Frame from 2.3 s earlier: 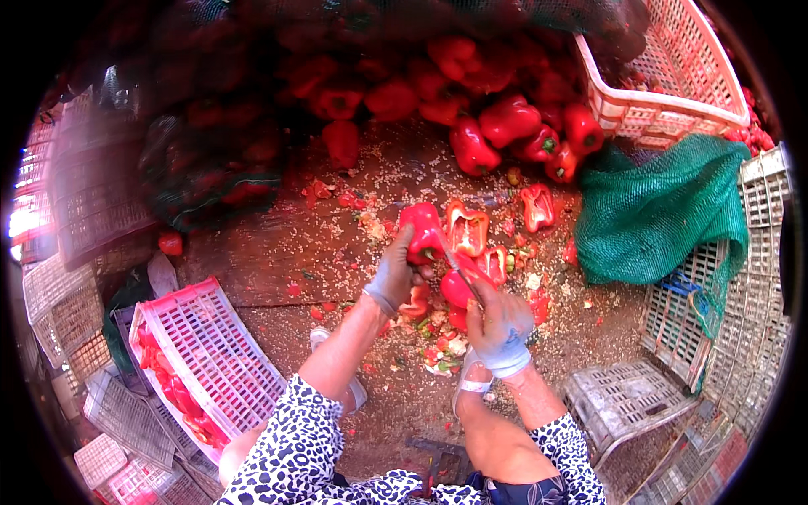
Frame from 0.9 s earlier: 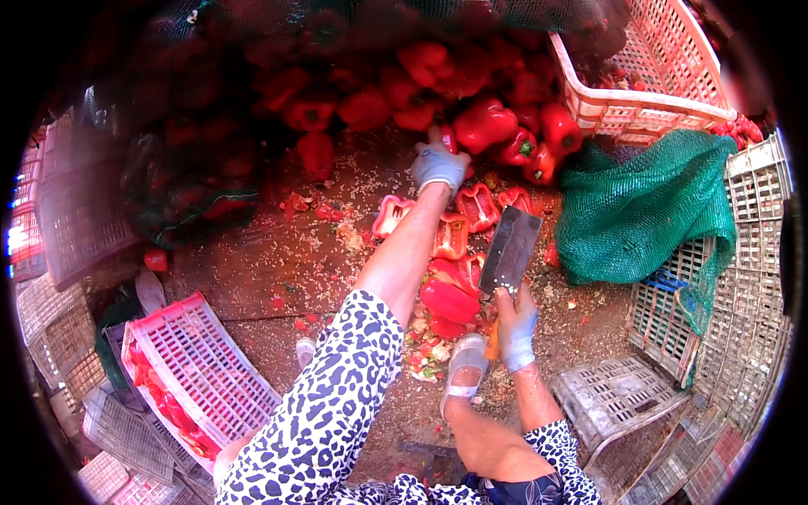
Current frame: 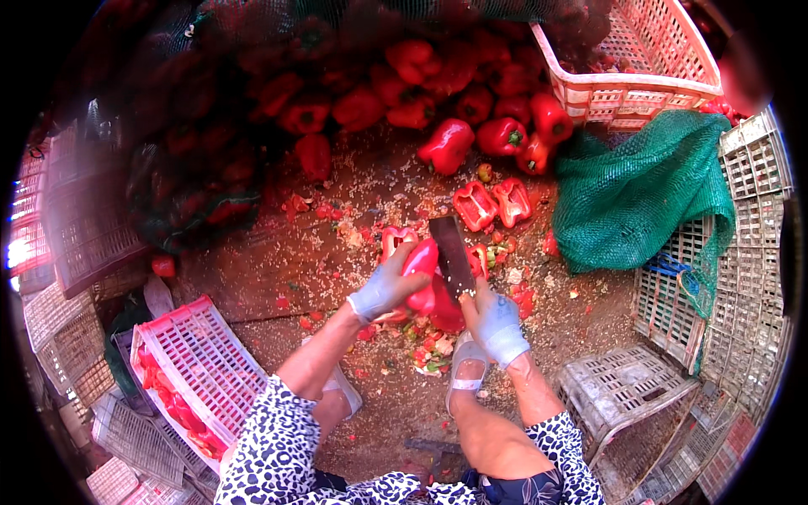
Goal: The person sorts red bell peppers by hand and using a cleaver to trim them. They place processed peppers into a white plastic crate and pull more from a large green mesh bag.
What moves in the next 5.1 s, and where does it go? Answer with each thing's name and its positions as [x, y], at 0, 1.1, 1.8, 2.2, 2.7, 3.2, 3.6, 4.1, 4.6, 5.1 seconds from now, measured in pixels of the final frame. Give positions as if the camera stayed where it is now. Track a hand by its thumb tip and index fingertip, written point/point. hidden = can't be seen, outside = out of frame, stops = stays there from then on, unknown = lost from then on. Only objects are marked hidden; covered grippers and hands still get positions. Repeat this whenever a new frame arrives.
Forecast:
steel cleaver with orange handle: [451, 256] [485, 228] [513, 246] [471, 249] [467, 252] [474, 264] [472, 257] [433, 253] [444, 237] [460, 234]
large red bell pepper: [447, 145] [447, 145] [468, 149] [470, 216] [454, 260] [402, 292] stops
red bell pepper: [313, 157] [313, 157] [313, 157] [313, 157] [313, 157] [313, 157] [317, 150] [368, 207] [400, 274] hidden
left hand: [429, 277]/[419, 244] [430, 205]/[416, 196] [463, 159]/[445, 126] [442, 197]/[459, 204] [444, 243]/[447, 226] [404, 300]/[395, 227] [317, 158]/[296, 152] [360, 214]/[361, 211] [389, 278]/[393, 269] [396, 104]/[409, 68]
right hand: [465, 297]/[477, 289] [493, 284]/[502, 262] [509, 291]/[514, 281] [488, 295]/[497, 268] [475, 293]/[485, 288] [485, 301]/[487, 291] [482, 296]/[485, 288] [441, 306]/[445, 285] [454, 275]/[459, 269] [462, 274]/[458, 265]

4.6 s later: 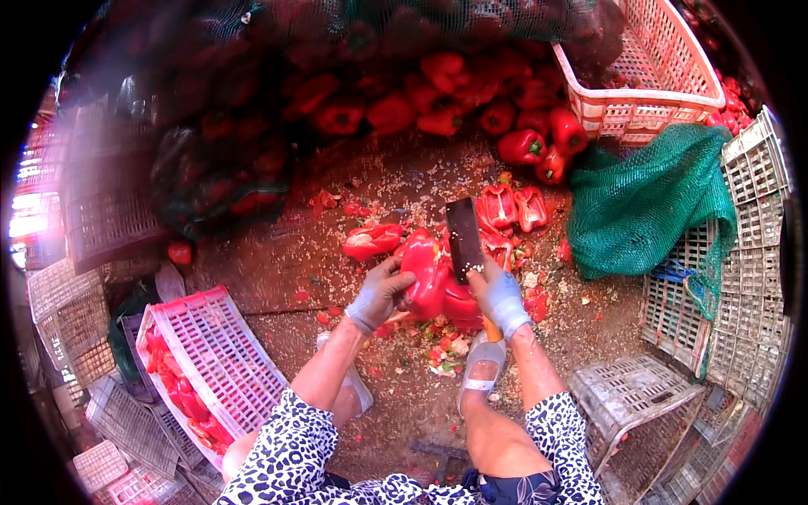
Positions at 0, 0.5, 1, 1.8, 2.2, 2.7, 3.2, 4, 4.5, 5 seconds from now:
steel cleaver with orange handle: [465, 239] [481, 236] [504, 236] [538, 217] [487, 262] [505, 248] [511, 253] [478, 244] [503, 251] [508, 256]
large red bell pepper: [444, 71] [444, 71] [448, 84] [469, 166] [462, 230] hidden hidden hidden hidden hidden
large red bell pepper: hidden hidden [482, 79] [482, 79] [482, 79] [477, 74] [458, 84] [480, 219] [457, 253] [457, 253]
red bell pepper: [390, 112] [390, 112] [390, 112] [390, 112] [390, 112] [390, 112] [390, 112] [390, 112] [390, 112] [404, 137]
left hand: [413, 274]/[416, 266] [428, 112]/[442, 79] [451, 90]/[434, 75] [471, 164]/[467, 154] [462, 248]/[457, 199] [496, 99]/[485, 82] [462, 84]/[460, 85] [455, 237]/[462, 246] [411, 234]/[409, 202] [405, 129]/[396, 107]
right hand: [473, 275]/[477, 270] [481, 273]/[478, 266] [500, 271]/[498, 266] [524, 266]/[531, 251] [495, 293]/[497, 286] [506, 284]/[505, 280] [511, 288]/[516, 283] [492, 284]/[496, 271] [504, 296]/[513, 281] [512, 294]/[513, 286]

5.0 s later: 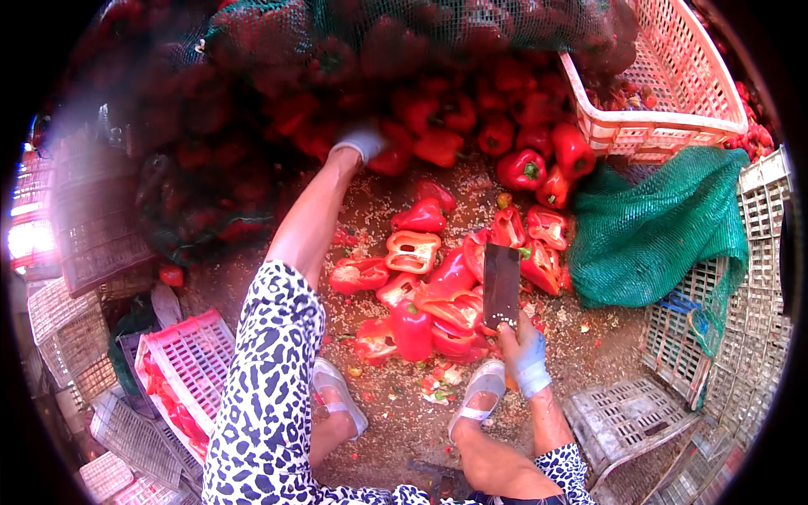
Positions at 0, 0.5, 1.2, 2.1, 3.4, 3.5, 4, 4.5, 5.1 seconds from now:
steel cleaver with orange handle: [501, 287] [491, 286] [438, 270] [449, 279] [429, 176] [424, 184] [494, 212] [503, 248] [541, 243]
red bell pepper: [390, 153] [404, 182] [407, 274] [385, 295] [385, 295] [385, 295] [385, 295] hidden hidden
red bell pepper: hidden [345, 150] [345, 150] [349, 153] [419, 196] [418, 197] hidden hidden hidden
orange-red bell pepper: [438, 146] [438, 146] [438, 146] [438, 146] [438, 146] [438, 146] [458, 156] [475, 179] [488, 193]
left hand: [390, 145]/[381, 119] [411, 175]/[393, 149] [421, 279]/[391, 246] [346, 155]/[335, 139] [423, 182]/[401, 172] [415, 191]/[401, 178] [462, 158]/[445, 143] [457, 186]/[456, 175] [474, 206]/[479, 174]
right hand: [504, 328]/[506, 318] [491, 325]/[494, 312] [445, 323]/[462, 311] [455, 315]/[458, 307] [442, 209]/[452, 205] [438, 212]/[448, 208] [489, 259]/[492, 247] [505, 299]/[498, 284] [526, 291]/[526, 278]

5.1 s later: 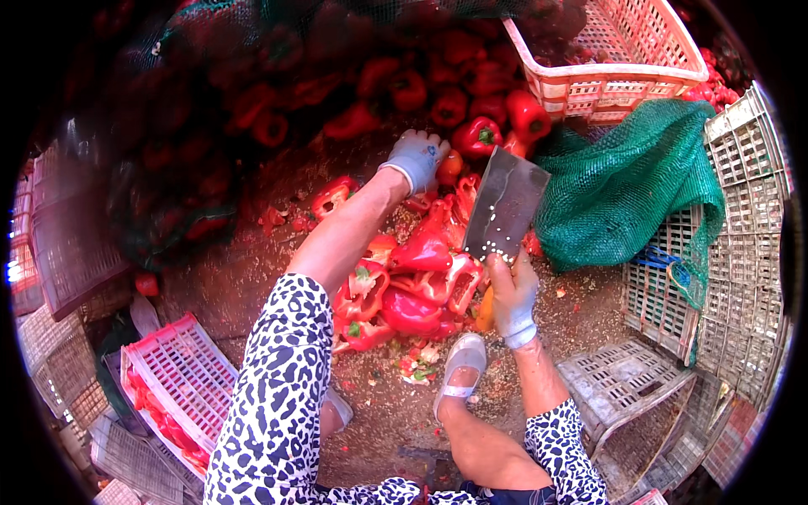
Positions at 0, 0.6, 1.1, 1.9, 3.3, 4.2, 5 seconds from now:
steel cleaver with orange handle: [505, 207] [492, 212] [449, 228] [514, 228] [495, 235] [539, 247] [543, 250]
orange-red bell pepper: [448, 164] [437, 176] [431, 234] [457, 217] [457, 217] hidden hidden
red bell pepper with green stem: [477, 138] [477, 138] [477, 138] [486, 137] [425, 165] stops
left hand: [437, 181]/[440, 150] [436, 161]/[436, 165] [442, 232]/[426, 214] [481, 159]/[479, 118] [438, 180]/[424, 153] [530, 122]/[502, 102] [514, 124]/[497, 97]
right hand: [495, 257]/[493, 244] [487, 260]/[494, 244] [455, 277]/[464, 264] [508, 266]/[506, 262] [488, 282]/[484, 275] [527, 282]/[526, 273] [530, 289]/[529, 282]

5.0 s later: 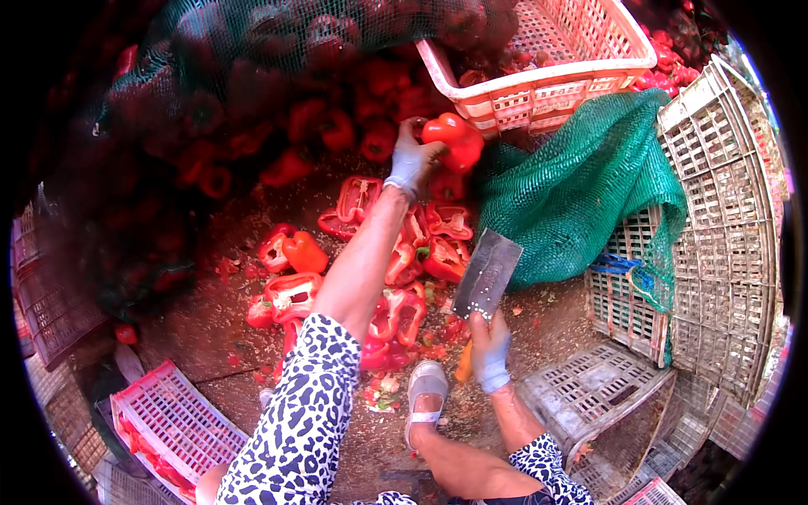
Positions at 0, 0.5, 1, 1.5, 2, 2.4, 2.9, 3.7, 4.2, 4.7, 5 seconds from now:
steel cleaver with orange handle: [487, 274] [435, 262] [432, 317] [473, 287] [470, 265] [426, 286] [414, 280] [398, 262] [419, 273] [355, 281] [355, 274]
large red bell pepper: [453, 140] [414, 245] [392, 263] hidden hidden hidden hidden hidden hidden hidden hidden
orange-red bell pepper: [447, 184] [447, 184] [447, 184] [452, 160] [399, 232] [339, 283] hidden hidden hidden hidden hidden
long red bell pepper: [287, 168] [287, 168] [287, 168] [287, 168] [287, 168] [287, 168] [306, 161] [364, 178] [367, 184] [347, 223] [345, 278]
left hand: [445, 148]/[427, 122] [389, 265]/[400, 230] [442, 176]/[429, 162] [462, 172]/[438, 156] [390, 238]/[375, 219] [328, 268]/[311, 215] [293, 181]/[290, 171] [304, 174]/[288, 165] [369, 182]/[362, 164] [323, 211]/[346, 213] [325, 263]/[337, 264]
right hand: [477, 315]/[476, 307] [438, 300]/[444, 286] [445, 358]/[448, 339] [472, 330]/[476, 321] [446, 319]/[453, 302] [431, 335]/[435, 321] [422, 325]/[425, 314] [406, 308]/[412, 293] [423, 316]/[426, 304] [383, 323]/[384, 294] [375, 312]/[383, 306]

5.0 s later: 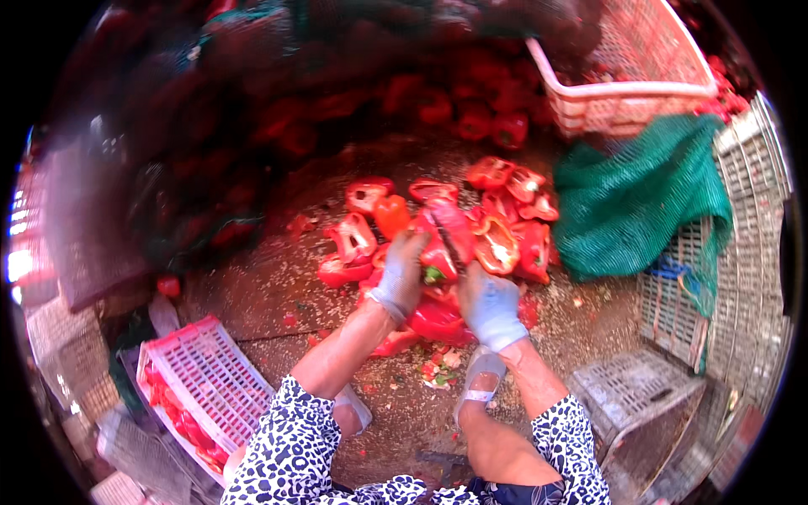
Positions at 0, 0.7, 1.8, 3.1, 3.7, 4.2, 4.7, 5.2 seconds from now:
steel cleaver with orange handle: [448, 244] [451, 263] [435, 275] [362, 293] [442, 246] [430, 279] [369, 238] [408, 292]
red bell pepper: [297, 138] [298, 136] [310, 224] [332, 326] [365, 292] hidden hidden hidden
red bell pepper: hidden hidden [333, 199] [333, 199] [333, 199] [341, 199] [322, 239] [331, 271]
left hand: [426, 227]/[432, 231] [297, 140]/[277, 128] [292, 212]/[312, 216] [319, 332]/[339, 319] [369, 317]/[351, 273] [341, 205]/[337, 188] [317, 250]/[309, 227] [320, 278]/[313, 247]
right hand: [462, 283]/[471, 278] [470, 301]/[475, 292] [448, 319]/[451, 302] [391, 324]/[402, 304] [460, 290]/[460, 274] [430, 311]/[428, 306] [369, 307]/[380, 287] [416, 329]/[417, 321]

